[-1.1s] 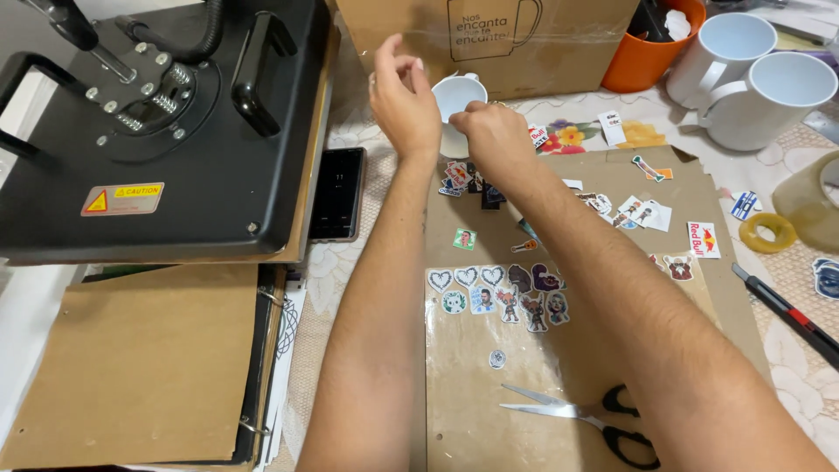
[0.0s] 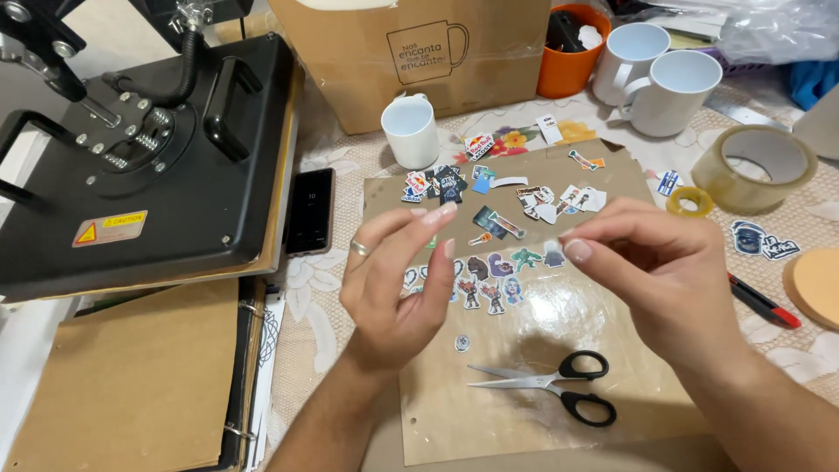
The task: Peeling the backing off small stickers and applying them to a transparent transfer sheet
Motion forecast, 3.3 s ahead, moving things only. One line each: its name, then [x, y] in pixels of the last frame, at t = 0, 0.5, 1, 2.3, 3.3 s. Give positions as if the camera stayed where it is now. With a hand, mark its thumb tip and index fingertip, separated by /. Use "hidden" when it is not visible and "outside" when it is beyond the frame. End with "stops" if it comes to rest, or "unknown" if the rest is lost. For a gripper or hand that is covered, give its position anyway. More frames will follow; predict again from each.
small piece of clear tape: [553, 245] [534, 308] [548, 245] [514, 304] [521, 288]
left hand: [445, 237]/[440, 217] [493, 321]/[491, 330] [489, 308]/[492, 327] [491, 311]/[478, 245] [493, 333]/[496, 286]
right hand: [571, 249]/[567, 244] [556, 298]/[532, 312] [566, 240]/[552, 242] [531, 313]/[538, 292] [545, 289]/[548, 276]

